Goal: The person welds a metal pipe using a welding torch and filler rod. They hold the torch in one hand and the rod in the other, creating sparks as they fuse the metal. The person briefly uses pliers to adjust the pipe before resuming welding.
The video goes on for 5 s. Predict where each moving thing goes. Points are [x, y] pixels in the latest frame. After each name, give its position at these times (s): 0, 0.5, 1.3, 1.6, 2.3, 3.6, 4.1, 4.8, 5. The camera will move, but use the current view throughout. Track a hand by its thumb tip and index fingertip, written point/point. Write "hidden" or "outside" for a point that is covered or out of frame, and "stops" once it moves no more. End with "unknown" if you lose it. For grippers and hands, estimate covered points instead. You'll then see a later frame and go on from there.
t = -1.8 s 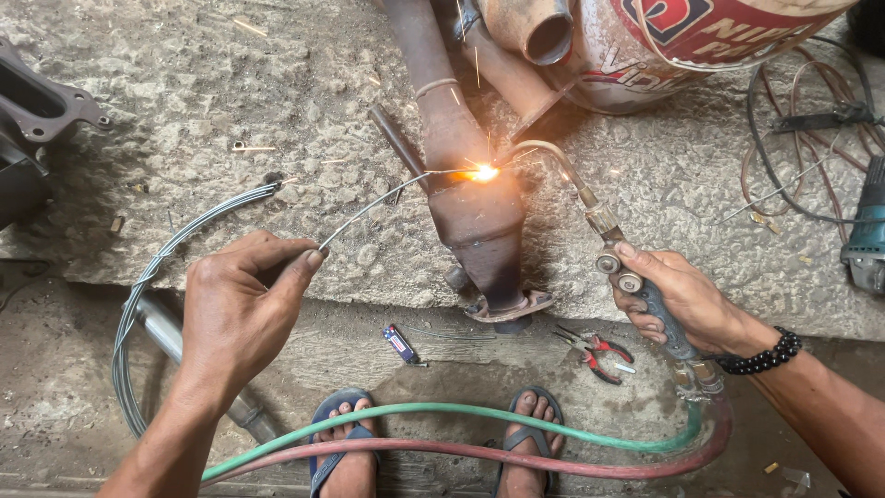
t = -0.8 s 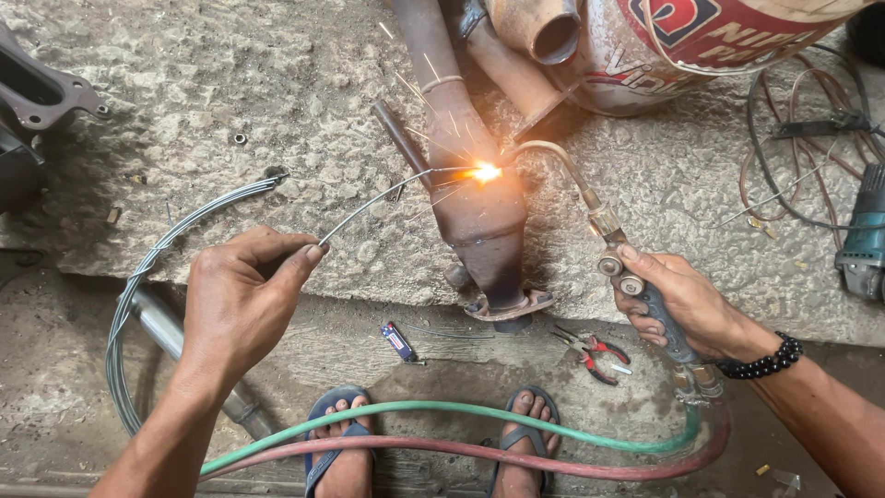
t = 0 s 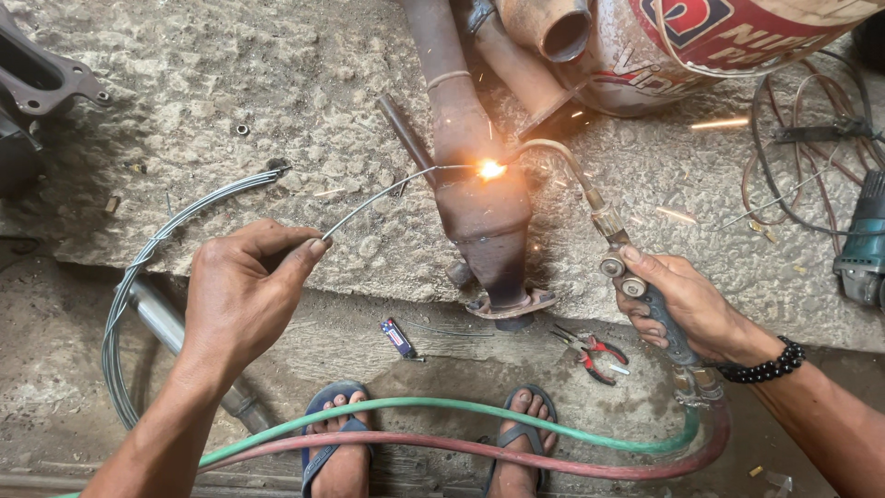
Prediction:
gas welding torch with hoses: [622, 256] [619, 257] [616, 257] [617, 257] [615, 258] [607, 258] stops
thin bent filler rod: [391, 188] [389, 190] [385, 191] [383, 191] [382, 192] [376, 196] stops
right hand: [622, 253]/[633, 292] [619, 253]/[617, 287] [619, 255]/[614, 285] [619, 255]/[612, 283] [615, 257]/[620, 288] [608, 259]/[621, 291] stops

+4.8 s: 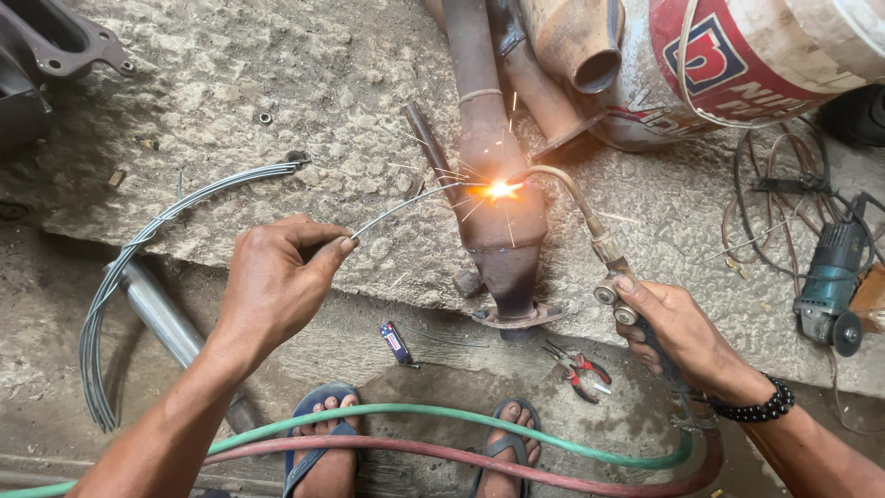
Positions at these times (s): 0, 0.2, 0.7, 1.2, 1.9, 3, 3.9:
thin bent filler rod: [415, 199] [413, 197] [408, 199] [405, 200] [399, 204] [392, 208] [387, 208]

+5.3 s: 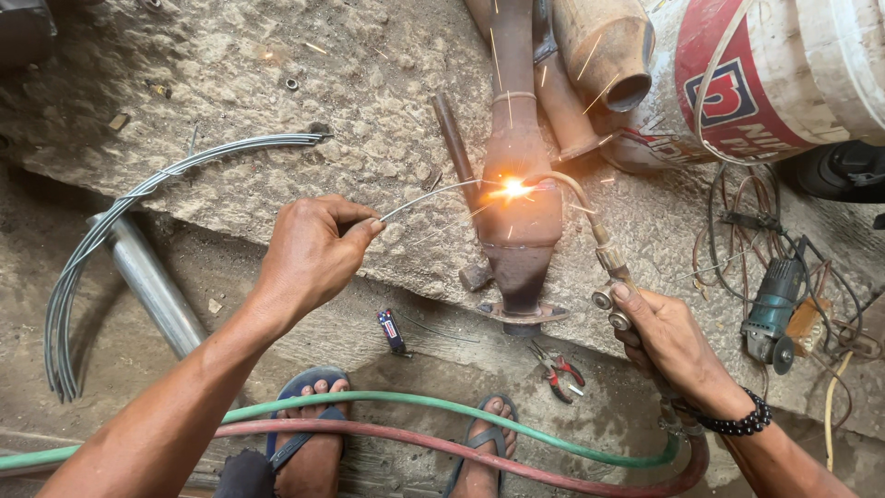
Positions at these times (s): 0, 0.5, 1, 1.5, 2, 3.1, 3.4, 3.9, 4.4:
right hand: [617, 289]/[640, 326] [618, 284]/[626, 336] [617, 285]/[623, 333] [616, 283]/[621, 331] stops

